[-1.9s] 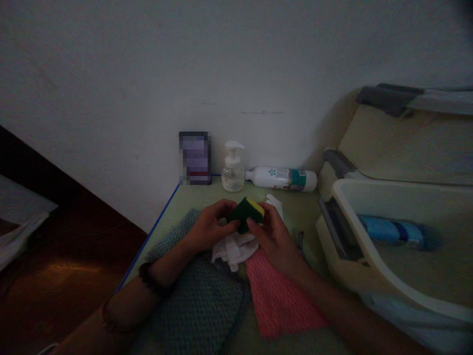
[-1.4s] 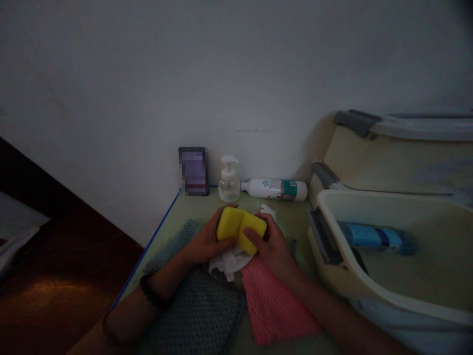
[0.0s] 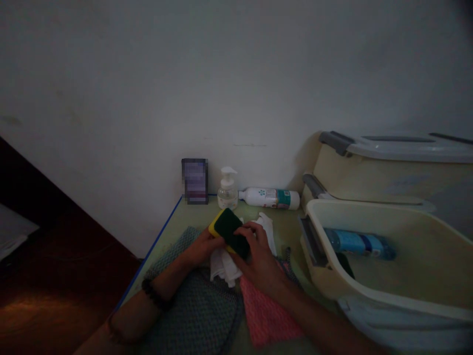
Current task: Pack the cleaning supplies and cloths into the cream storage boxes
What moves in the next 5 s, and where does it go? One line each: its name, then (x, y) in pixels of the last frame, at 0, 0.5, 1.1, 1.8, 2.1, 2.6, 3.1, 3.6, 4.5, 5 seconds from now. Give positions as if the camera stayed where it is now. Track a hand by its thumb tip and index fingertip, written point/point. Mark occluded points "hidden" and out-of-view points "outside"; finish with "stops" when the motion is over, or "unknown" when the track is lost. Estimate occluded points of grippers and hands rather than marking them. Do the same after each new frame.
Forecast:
yellow and green sponge: (230, 233) (233, 223) (234, 223) (232, 231) (230, 240) (294, 210) (341, 206) (369, 212) (401, 276) (401, 280)
left hand: (228, 241)/(232, 232) (225, 230)/(224, 212) (224, 222)/(221, 203) (226, 222)/(224, 211) (220, 221)/(222, 220) (268, 252)/(264, 180) (313, 238)/(312, 182) (302, 214)/(306, 205) (296, 226)/(293, 219) (292, 231)/(282, 236)
right hand: (235, 254)/(233, 234) (246, 242)/(246, 226) (244, 240)/(247, 218) (240, 251)/(236, 235) (237, 258)/(228, 249) (307, 235)/(308, 181) (332, 229)/(329, 180) (377, 232)/(360, 194) (401, 278)/(375, 246) (349, 240)/(339, 228)

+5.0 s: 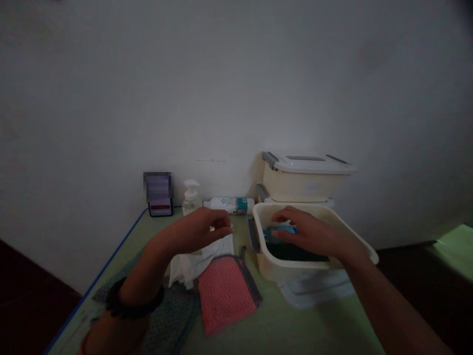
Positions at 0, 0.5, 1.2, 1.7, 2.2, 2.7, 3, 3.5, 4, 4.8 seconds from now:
light green knitted cloth: (117, 284) (117, 284) (117, 284) (117, 284) (137, 275) (141, 241) (176, 244) (186, 248) (188, 253) (185, 230)
pink knitted cloth: (226, 293) (226, 293) (219, 292) (212, 281) stops
white disposable gloves: (201, 258) (201, 258) (200, 251) (199, 239) (217, 231) stops
left hand: (234, 229)/(230, 235) (180, 245)/(180, 241) (187, 255)/(188, 245) (172, 253)/(178, 238) (161, 254)/(163, 245) (164, 217)/(162, 225) (175, 225)/(177, 224) (186, 230)/(193, 231) (187, 261)/(191, 250) (181, 204)/(184, 201)
right hand: (276, 232)/(273, 224) (222, 249)/(213, 237) (205, 278)/(201, 261) (205, 276)/(196, 258) (207, 271)/(201, 257) (211, 258)/(211, 240) (210, 260)/(207, 245) (211, 264)/(205, 255) (216, 251)/(217, 257) (218, 251)/(215, 244)

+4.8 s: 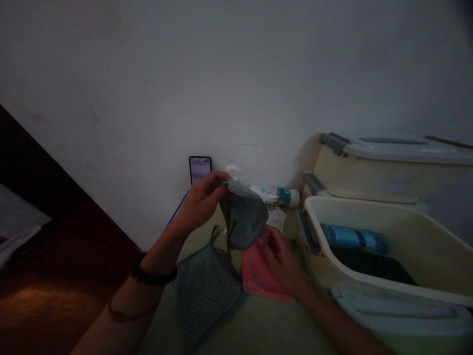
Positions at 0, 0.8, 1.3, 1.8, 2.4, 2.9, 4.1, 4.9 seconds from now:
light green knitted cloth: (242, 214) (192, 219) (218, 224) (251, 235) (275, 181) hidden (260, 189) (271, 200)
left hand: (230, 187)/(231, 184) (206, 170)/(189, 187) (208, 231)/(219, 225) (197, 189)/(204, 192) (221, 181)/(208, 148) (190, 165)/(130, 112) (191, 173)/(180, 160) (195, 166)/(204, 172)
right hand: (261, 240)/(257, 233) (212, 223)/(225, 190) (250, 191)/(240, 197) (316, 158)/(308, 158) (326, 153)/(316, 139) (351, 162)/(369, 110) (343, 172)/(335, 164) (331, 167)/(323, 161)

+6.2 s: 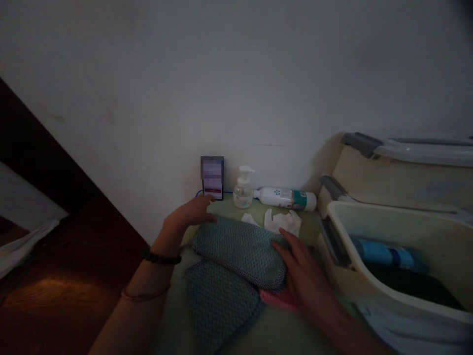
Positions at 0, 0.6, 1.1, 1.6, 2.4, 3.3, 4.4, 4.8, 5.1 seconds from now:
light green knitted cloth: (241, 249) (242, 252) (238, 241) (251, 203) (269, 211) (288, 201) (264, 185) (269, 184) (272, 190)
left hand: (217, 221)/(217, 206) (240, 231)/(243, 221) (250, 215)/(243, 218) (233, 188)/(224, 139) (247, 198)/(243, 171) (269, 184)/(273, 178) (227, 153)/(228, 161) (223, 151)/(228, 155) (224, 157)/(225, 159)
right hand: (289, 264)/(271, 245) (276, 269)/(271, 272) (277, 273)/(267, 254) (289, 185)/(286, 155) (292, 199)/(286, 166) (323, 161)/(309, 174) (305, 170)/(286, 168) (317, 167)/(301, 152) (315, 166)/(300, 155)

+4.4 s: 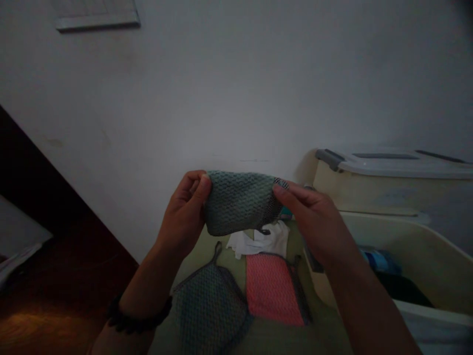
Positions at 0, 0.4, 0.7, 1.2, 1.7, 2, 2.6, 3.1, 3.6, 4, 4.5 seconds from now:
light green knitted cloth: (242, 202) (244, 202) (248, 207) (239, 227) (229, 241) (234, 234) (233, 237) (230, 232) (231, 233) (232, 232) (233, 228)
left hand: (209, 177)/(212, 183) (204, 176)/(210, 179) (206, 180)/(208, 181) (223, 218)/(220, 181) (226, 237)/(225, 218) (224, 236)/(226, 217) (226, 236)/(232, 234) (223, 231)/(228, 226) (221, 234)/(224, 231) (222, 233)/(226, 228) (218, 223)/(222, 221)
right hand: (275, 188)/(261, 187) (282, 187)/(270, 174) (281, 186)/(270, 176) (255, 205)/(257, 201) (241, 234)/(245, 222) (246, 226)/(249, 218) (247, 225)/(247, 221) (234, 238)/(233, 229) (243, 227)/(238, 224) (240, 230)/(237, 227) (243, 227)/(242, 225)

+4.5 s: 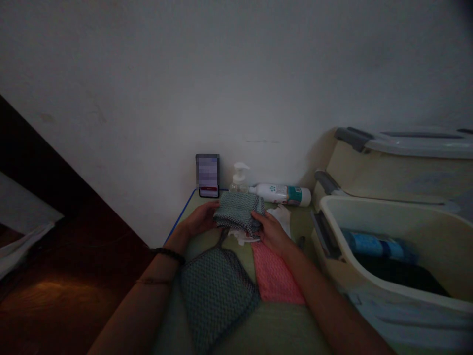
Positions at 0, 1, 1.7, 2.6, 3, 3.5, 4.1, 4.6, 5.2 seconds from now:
left hand: (222, 206)/(227, 204) (222, 203)/(223, 206) (222, 203)/(223, 205) (223, 202)/(224, 205) (225, 203)/(230, 208) (223, 203)/(229, 206) (222, 201)/(229, 205) (224, 202)/(230, 207) (222, 225)/(226, 211)
right hand: (249, 211)/(248, 209) (247, 223)/(247, 214) (249, 217)/(249, 210) (260, 207)/(255, 217) (249, 220)/(255, 212) (256, 207)/(253, 204) (252, 225)/(254, 206) (254, 223)/(252, 206) (257, 224)/(252, 216)

